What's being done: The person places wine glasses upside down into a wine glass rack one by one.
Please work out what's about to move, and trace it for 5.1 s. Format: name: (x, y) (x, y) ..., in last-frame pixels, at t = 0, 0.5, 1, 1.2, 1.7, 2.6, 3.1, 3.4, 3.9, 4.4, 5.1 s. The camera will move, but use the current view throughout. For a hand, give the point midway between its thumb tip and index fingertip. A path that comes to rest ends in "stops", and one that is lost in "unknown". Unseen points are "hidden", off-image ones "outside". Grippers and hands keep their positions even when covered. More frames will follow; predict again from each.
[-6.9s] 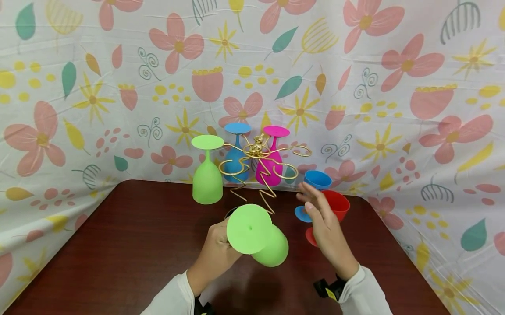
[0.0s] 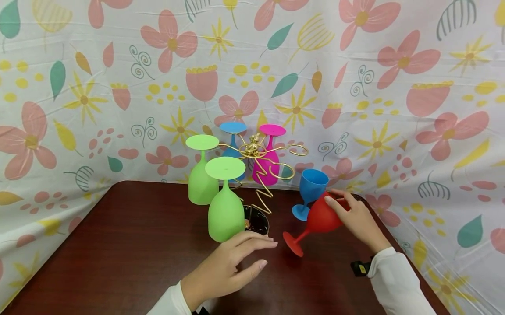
red plastic wine glass: (319, 220) (305, 239) (293, 247) (292, 249) (288, 249) (270, 245) (264, 242) (267, 232) (269, 210) (272, 206) (274, 204)
left hand: (278, 255) (271, 240) (289, 260) (290, 261) (293, 256) (273, 241) (271, 229) (276, 212) (277, 182) (282, 178) (288, 185)
right hand: (338, 195) (322, 209) (304, 219) (301, 222) (298, 223) (318, 177) (312, 165) stops

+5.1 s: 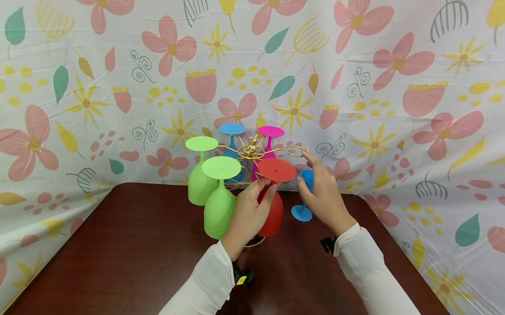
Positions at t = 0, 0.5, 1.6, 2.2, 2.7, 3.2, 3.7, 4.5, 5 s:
gold wire wine glass rack: (250, 168) (250, 168) (250, 168) (250, 168) (250, 168) (250, 168) (249, 187) stops
left hand: (285, 184) (285, 189) (256, 165) (242, 115) (254, 131) (257, 142) (256, 139) (258, 141) (259, 142)
right hand: (307, 165) (308, 165) (308, 165) (308, 164) (308, 165) (308, 165) (312, 152) (302, 143) (302, 146)

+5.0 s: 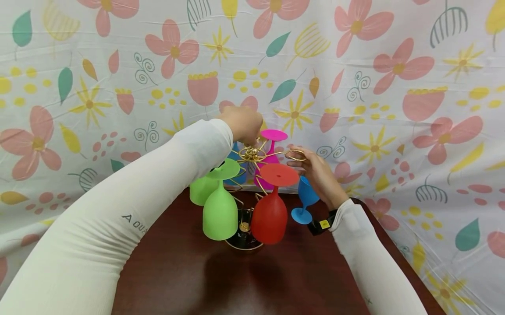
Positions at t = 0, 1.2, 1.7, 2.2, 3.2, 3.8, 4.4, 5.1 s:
green plastic wine glass: (220, 204) (205, 195) (205, 190) (205, 187) (202, 176) stops
red plastic wine glass: (271, 208) (242, 215) (231, 210) (225, 206) (222, 202) stops
gold wire wine glass rack: (248, 189) (252, 190) (251, 190) (249, 190) (248, 190) (248, 193) (251, 176) (248, 187)
left hand: (260, 143) (261, 147) (263, 146) (263, 144) (268, 144) (291, 149) (285, 211) (269, 252)
right hand: (303, 148) (304, 164) (299, 169) (294, 172) (292, 172) (294, 173) (296, 175) (298, 175)

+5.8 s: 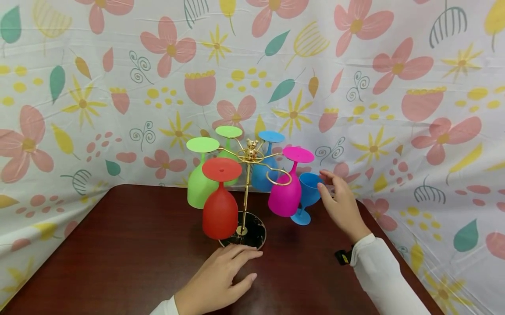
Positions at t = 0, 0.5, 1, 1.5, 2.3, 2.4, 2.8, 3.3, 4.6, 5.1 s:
blue plastic wine glass: (308, 193) (308, 193) (307, 194) (310, 199) (314, 220) (313, 221) (301, 235) (290, 246) (274, 248) (267, 247)
right hand: (327, 177) (315, 175) (314, 177) (318, 180) (335, 195) (334, 198) (323, 212) (308, 225) (285, 235) (285, 235)

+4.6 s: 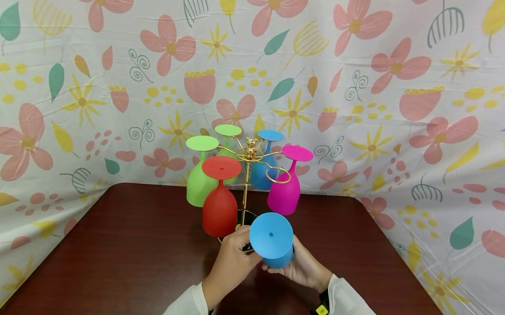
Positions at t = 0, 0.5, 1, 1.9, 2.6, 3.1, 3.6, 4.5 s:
blue plastic wine glass: (275, 244) (269, 242) (261, 230) (264, 213) (270, 203) (273, 203) (273, 207) (272, 208)
left hand: (280, 239) (275, 231) (264, 218) (269, 189) (274, 177) (283, 180) (284, 188) (281, 189)
right hand: (284, 233) (284, 233) (295, 215) (296, 194) (295, 195) (296, 196) (296, 198) (296, 201)

